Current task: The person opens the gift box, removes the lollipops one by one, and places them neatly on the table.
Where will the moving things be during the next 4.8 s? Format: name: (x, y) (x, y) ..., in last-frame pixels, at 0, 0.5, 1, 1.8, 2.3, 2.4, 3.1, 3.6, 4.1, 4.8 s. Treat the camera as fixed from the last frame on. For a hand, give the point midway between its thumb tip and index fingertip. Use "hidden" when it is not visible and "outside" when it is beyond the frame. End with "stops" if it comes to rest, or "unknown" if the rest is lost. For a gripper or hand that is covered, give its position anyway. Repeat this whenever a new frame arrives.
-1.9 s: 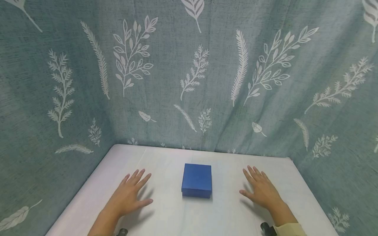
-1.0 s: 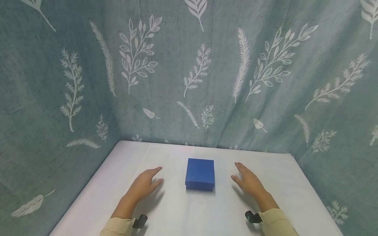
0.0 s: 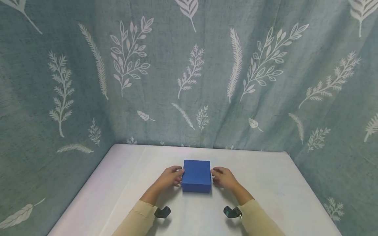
blue gift box lid: (197, 173) (197, 173) (197, 173) (197, 169) (199, 164) (199, 163) (198, 156) (193, 152) (183, 154) (171, 158)
left hand: (178, 168) (180, 170) (180, 169) (180, 165) (180, 160) (180, 159) (181, 151) (173, 148) (163, 150) (151, 157)
right hand: (206, 169) (204, 170) (203, 169) (204, 164) (206, 157) (206, 156) (206, 151) (202, 150) (193, 150) (178, 159)

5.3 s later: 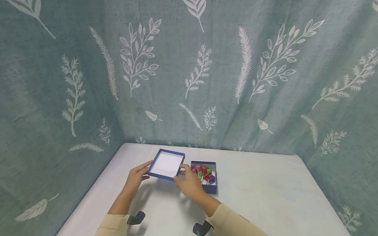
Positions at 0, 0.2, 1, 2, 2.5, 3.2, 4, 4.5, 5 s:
blue gift box lid: (167, 165) (161, 168) (148, 179) (146, 182) stops
left hand: (146, 164) (141, 167) (127, 180) (124, 184) (124, 183) (169, 171) (188, 178) stops
right hand: (172, 170) (167, 174) (153, 186) (152, 186) (153, 187) (180, 179) (193, 167) (192, 169) (195, 163)

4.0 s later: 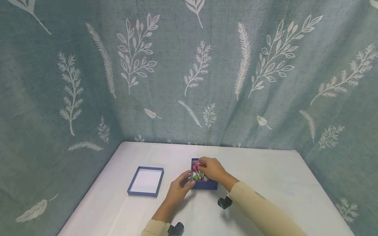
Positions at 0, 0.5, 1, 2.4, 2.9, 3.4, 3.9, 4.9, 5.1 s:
pink lollipop: (198, 165) (198, 165) (200, 162) (226, 161) (228, 164) (227, 165) (223, 166) stops
right hand: (193, 164) (193, 166) (195, 161) (220, 161) (222, 163) (221, 163) (224, 162) (202, 159) (199, 161)

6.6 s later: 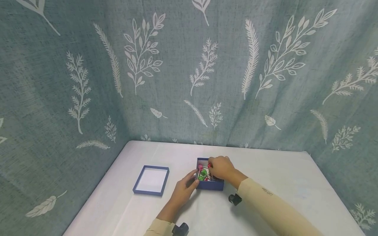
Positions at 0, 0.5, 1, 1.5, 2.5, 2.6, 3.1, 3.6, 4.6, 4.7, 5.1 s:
red lollipop: (210, 165) (221, 155) (234, 158) (240, 164) (235, 166) (235, 165) (235, 166) (240, 165) hidden hidden hidden
right hand: (204, 166) (214, 155) (228, 157) (233, 163) (232, 162) (233, 161) (229, 162) (234, 166) (229, 158) (227, 157) (213, 159)

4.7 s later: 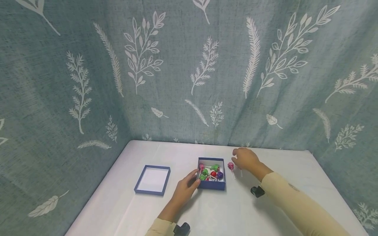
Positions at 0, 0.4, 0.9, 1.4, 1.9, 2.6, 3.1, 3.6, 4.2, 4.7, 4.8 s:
green lollipop: (205, 172) (205, 172) (205, 172) (205, 171) (205, 170) (211, 164) (220, 162) (230, 161) (246, 161) (250, 166) (250, 166)
right hand: (228, 156) (214, 159) (202, 166) (198, 170) (198, 167) (204, 164) (211, 162) (222, 160) (237, 161) (243, 165) (243, 166)

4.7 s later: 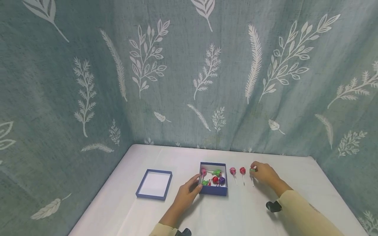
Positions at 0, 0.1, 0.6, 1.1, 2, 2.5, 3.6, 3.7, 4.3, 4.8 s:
pink lollipop: (204, 172) (204, 172) (204, 172) (204, 172) (204, 172) (204, 172) (203, 172) (203, 172) (204, 171) (215, 160)
right hand: (245, 170) (246, 170) (248, 170) (248, 170) (233, 162) (211, 163) (199, 173) (200, 172) (199, 172) (208, 161)

